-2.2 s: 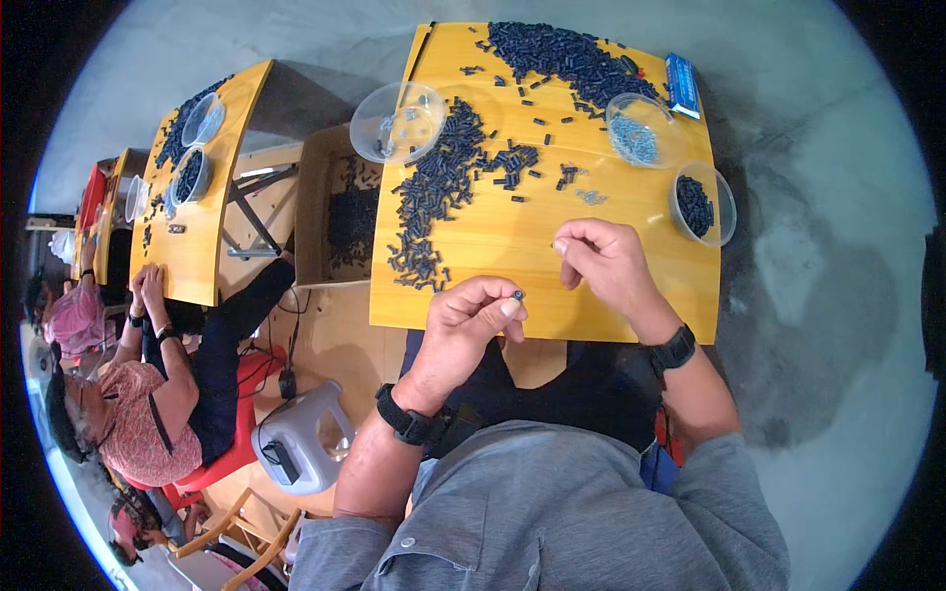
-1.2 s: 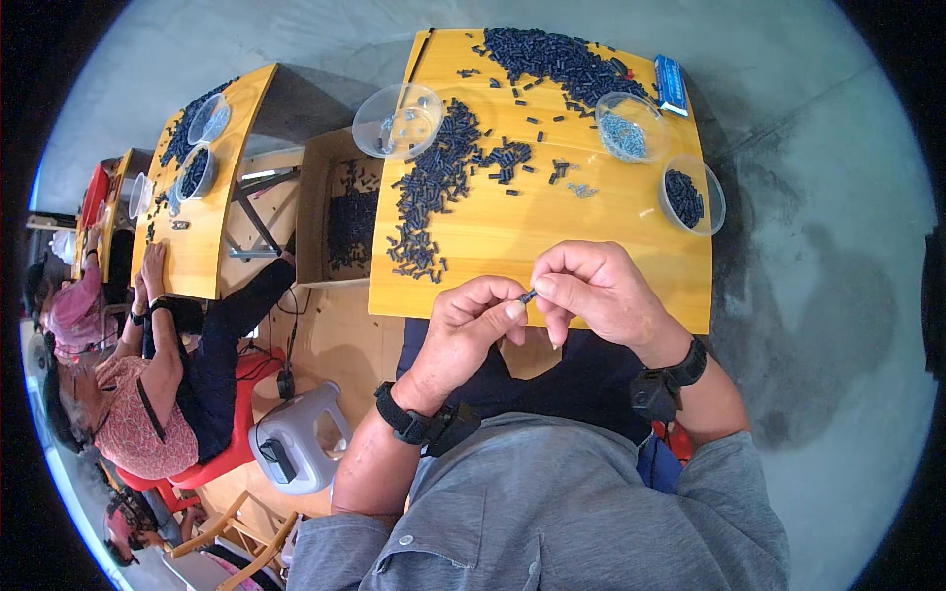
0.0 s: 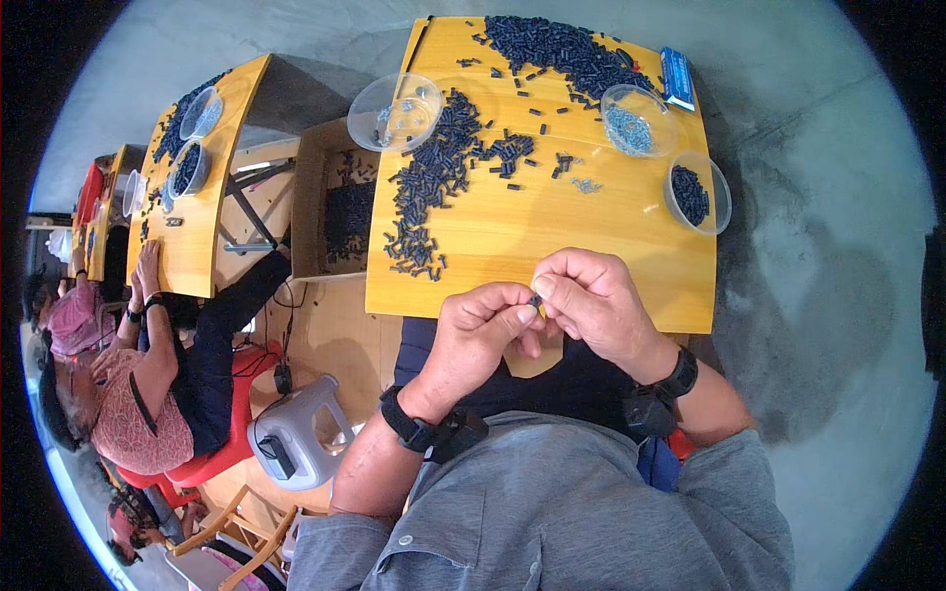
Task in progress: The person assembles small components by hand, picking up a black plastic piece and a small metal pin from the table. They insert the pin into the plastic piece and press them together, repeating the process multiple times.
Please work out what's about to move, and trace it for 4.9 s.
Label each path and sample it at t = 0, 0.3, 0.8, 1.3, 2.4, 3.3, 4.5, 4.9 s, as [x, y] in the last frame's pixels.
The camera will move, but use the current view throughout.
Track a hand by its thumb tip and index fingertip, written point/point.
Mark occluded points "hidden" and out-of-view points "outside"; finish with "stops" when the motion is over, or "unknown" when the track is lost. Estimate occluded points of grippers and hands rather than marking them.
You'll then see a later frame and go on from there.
black plastic sleeve: [534, 303] [534, 297] [544, 283] [544, 289] hidden hidden hidden hidden
black plastic insert: [537, 298] [540, 290] [547, 276] [546, 283] hidden hidden hidden hidden
left hand: [531, 311]/[542, 311] [534, 305]/[548, 304] [539, 289]/[549, 291] [541, 297]/[547, 296] [528, 306]/[549, 292] [499, 276]/[500, 272] [508, 249]/[514, 236] [495, 254]/[503, 250]
right hand: [543, 283]/[538, 297] [543, 280]/[539, 292] [566, 253]/[555, 275] [560, 251]/[549, 316] [524, 284]/[532, 328] [651, 193]/[654, 190] [517, 249]/[517, 240] [517, 265]/[517, 259]

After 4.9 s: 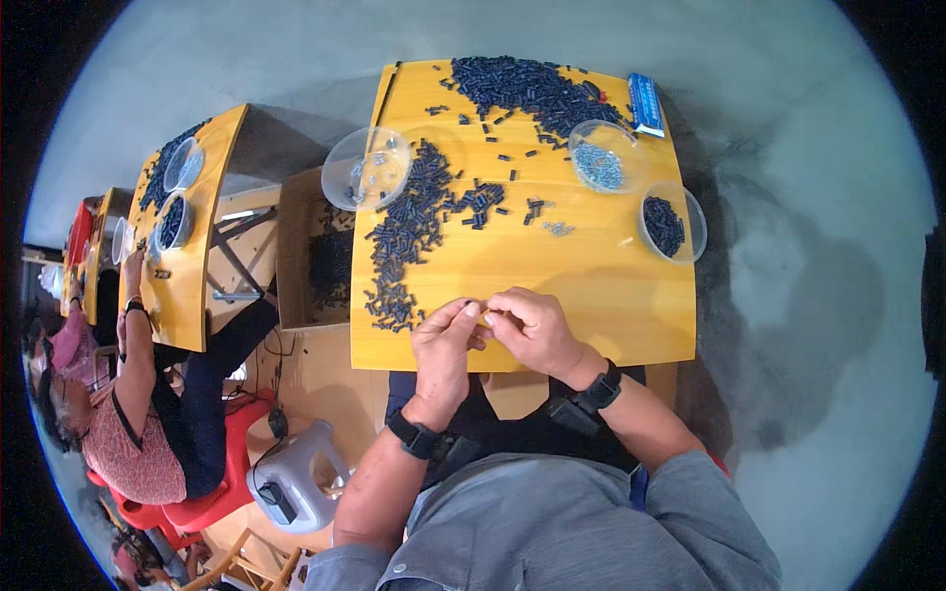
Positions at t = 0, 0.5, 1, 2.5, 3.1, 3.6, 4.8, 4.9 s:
black plastic sleeve: [471, 303] [472, 317] [468, 318] [468, 318] [480, 321] [496, 335] [501, 343] [501, 341]
small metal pin: hidden hidden hidden hidden [510, 275] [506, 331] hidden hidden
left hand: [473, 307]/[481, 301] [474, 324]/[480, 324] [471, 324]/[477, 324] [472, 327]/[476, 321] [481, 329]/[483, 319] [494, 345]/[500, 337] [501, 352]/[508, 344] [500, 349]/[507, 341]
right hand: [495, 316]/[494, 310] [573, 238]/[576, 234] [558, 240]/[554, 235] [508, 223]/[511, 217] [516, 265]/[516, 270] [521, 327]/[515, 333] [515, 346]/[515, 345] [515, 343]/[515, 340]

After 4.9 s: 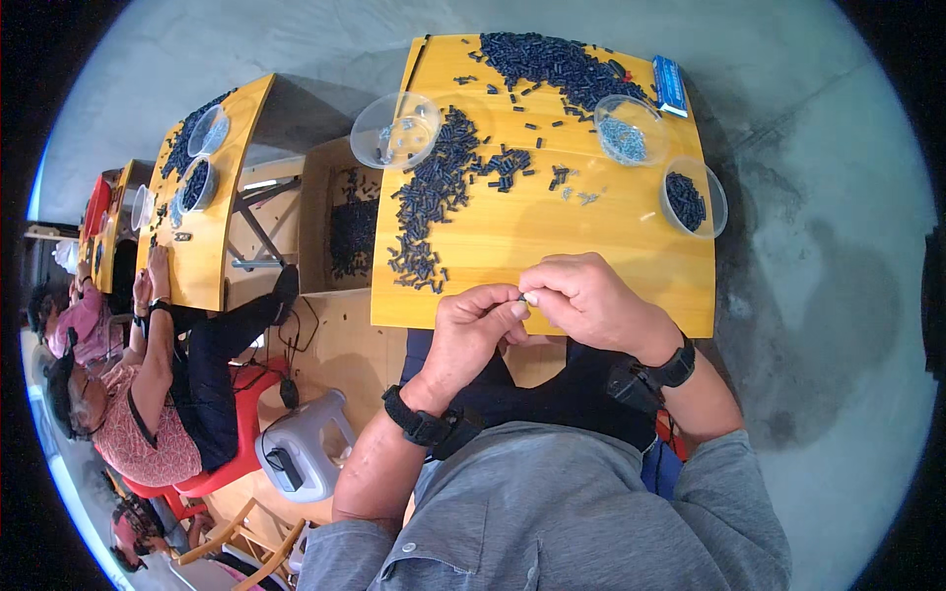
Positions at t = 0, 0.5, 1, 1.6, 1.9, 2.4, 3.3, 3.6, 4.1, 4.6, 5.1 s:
black plastic insert: hidden hidden hidden hidden [493, 186] [496, 188] [529, 272] [521, 282] [518, 289] hidden hidden
right hand: [537, 295]/[536, 292] [537, 296]/[535, 298] [536, 314]/[533, 314] [525, 203]/[524, 204] [508, 193]/[508, 193] [516, 205]/[512, 202] [539, 269]/[531, 266] [534, 282]/[527, 277] [532, 287]/[524, 281] [527, 292]/[520, 283] [537, 289]/[534, 283]

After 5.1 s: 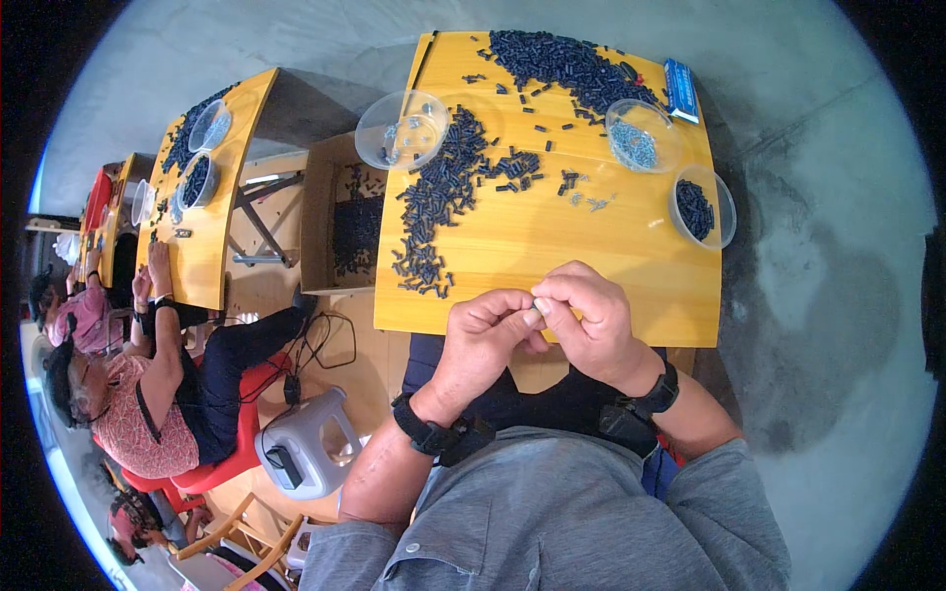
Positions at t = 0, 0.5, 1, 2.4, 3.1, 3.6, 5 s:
left hand: [535, 315]/[545, 309] [544, 319]/[552, 314] [545, 317]/[554, 314] [547, 318]/[554, 307] [549, 327]/[566, 315] [528, 327]/[542, 323] [523, 297]/[526, 297]
right hand: [547, 301]/[544, 295] [561, 310]/[557, 304] [563, 300]/[556, 307] [568, 261]/[556, 330] [539, 289]/[566, 343] [527, 308]/[517, 333] [692, 202]/[703, 218]

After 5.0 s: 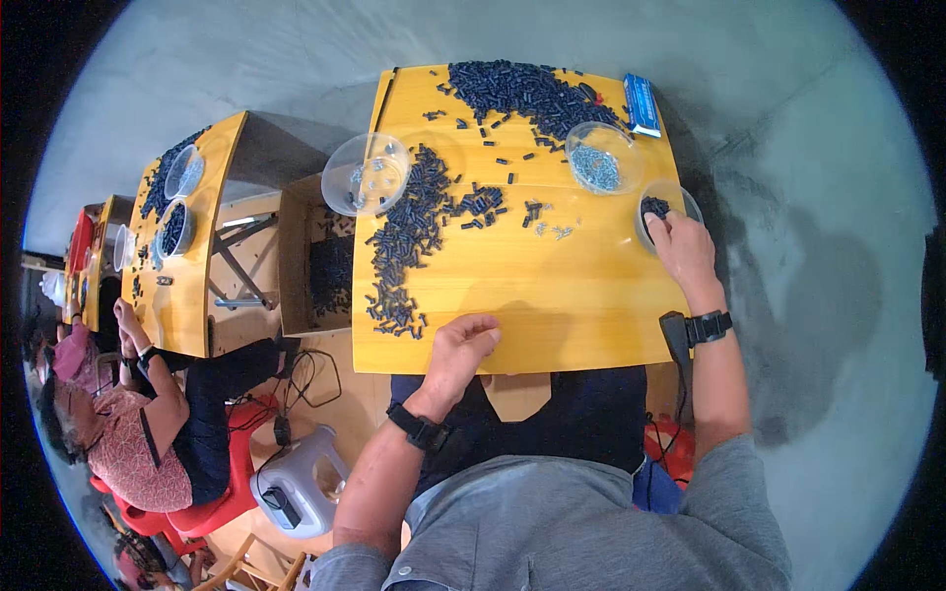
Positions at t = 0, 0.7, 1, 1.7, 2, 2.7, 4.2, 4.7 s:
black plastic sleeve: hidden hidden hidden hidden [414, 282] [421, 279] [482, 332] [484, 335]
left hand: [495, 331]/[498, 330] [479, 321]/[484, 323] [480, 321]/[485, 323] [466, 318]/[469, 311] [441, 338]/[441, 333] [446, 337]/[444, 331] [479, 339]/[482, 333] [482, 343]/[486, 337]
right hand: [656, 219]/[669, 233] [530, 232]/[533, 221] [526, 232]/[535, 230] [489, 278]/[491, 274] [440, 289]/[438, 286] [424, 279]/[430, 277] [585, 223]/[588, 224] [585, 216]/[589, 216]

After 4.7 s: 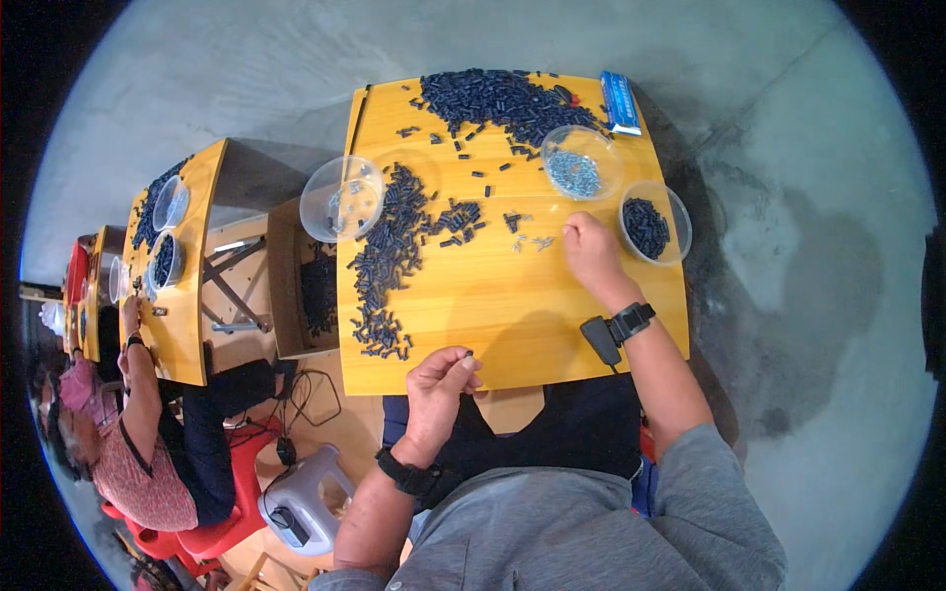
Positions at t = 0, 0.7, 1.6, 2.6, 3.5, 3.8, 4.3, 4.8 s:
black plastic sleeve: [469, 353] [486, 362] [490, 375] [486, 370] [491, 372] [474, 361] [466, 355] [450, 353]
small metal pin: hidden [517, 325] [494, 380] [487, 371] hidden hidden hidden hidden
left hand: [468, 362]/[472, 354] [481, 373]/[487, 364] [487, 385]/[492, 374] [486, 375]/[490, 368] [490, 378]/[495, 372] [476, 368]/[480, 364] [467, 361]/[472, 359] [451, 360]/[455, 354]
right hand: [567, 224]/[571, 223] [527, 323]/[519, 323] [510, 377]/[503, 380] [500, 369]/[501, 366] [479, 264]/[481, 261] [458, 251]/[457, 243] [460, 250]/[462, 248] [433, 250]/[429, 245]

